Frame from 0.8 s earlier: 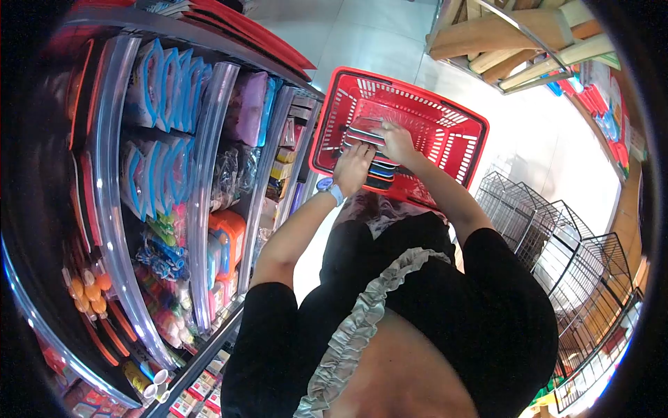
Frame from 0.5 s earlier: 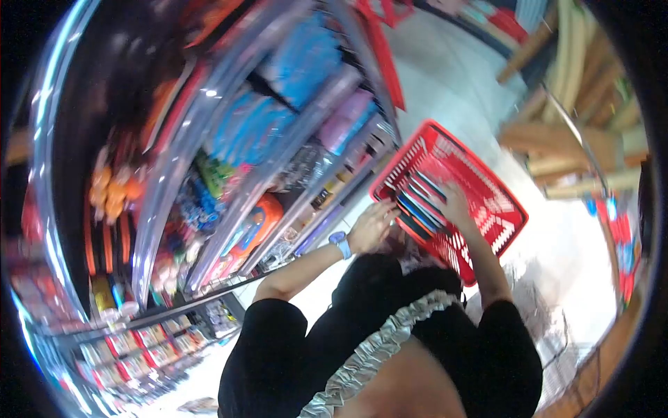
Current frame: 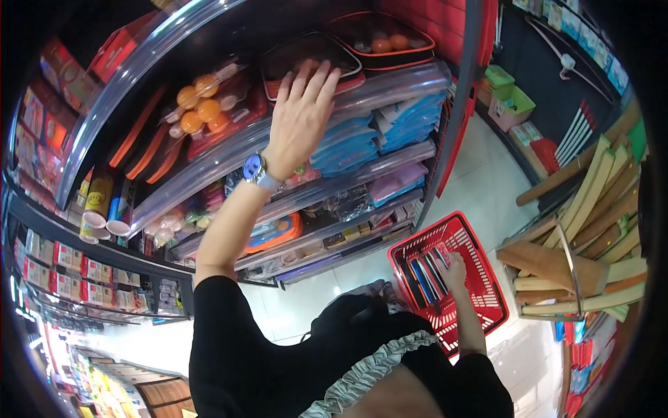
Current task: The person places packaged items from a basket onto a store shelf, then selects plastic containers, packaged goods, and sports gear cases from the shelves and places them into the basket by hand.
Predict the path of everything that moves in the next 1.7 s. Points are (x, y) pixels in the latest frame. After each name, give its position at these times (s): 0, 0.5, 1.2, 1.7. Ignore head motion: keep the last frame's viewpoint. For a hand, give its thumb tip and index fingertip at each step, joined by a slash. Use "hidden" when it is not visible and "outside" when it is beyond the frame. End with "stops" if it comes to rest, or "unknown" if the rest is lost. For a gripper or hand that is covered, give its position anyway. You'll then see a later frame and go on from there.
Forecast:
left hand: (327, 103)/(338, 71) (305, 92)/(316, 68) (154, 155)/(150, 140) (159, 147)/(168, 140)
right hand: (440, 260)/(448, 253) (404, 216)/(407, 204) (226, 54)/(246, 61) (213, 62)/(218, 65)

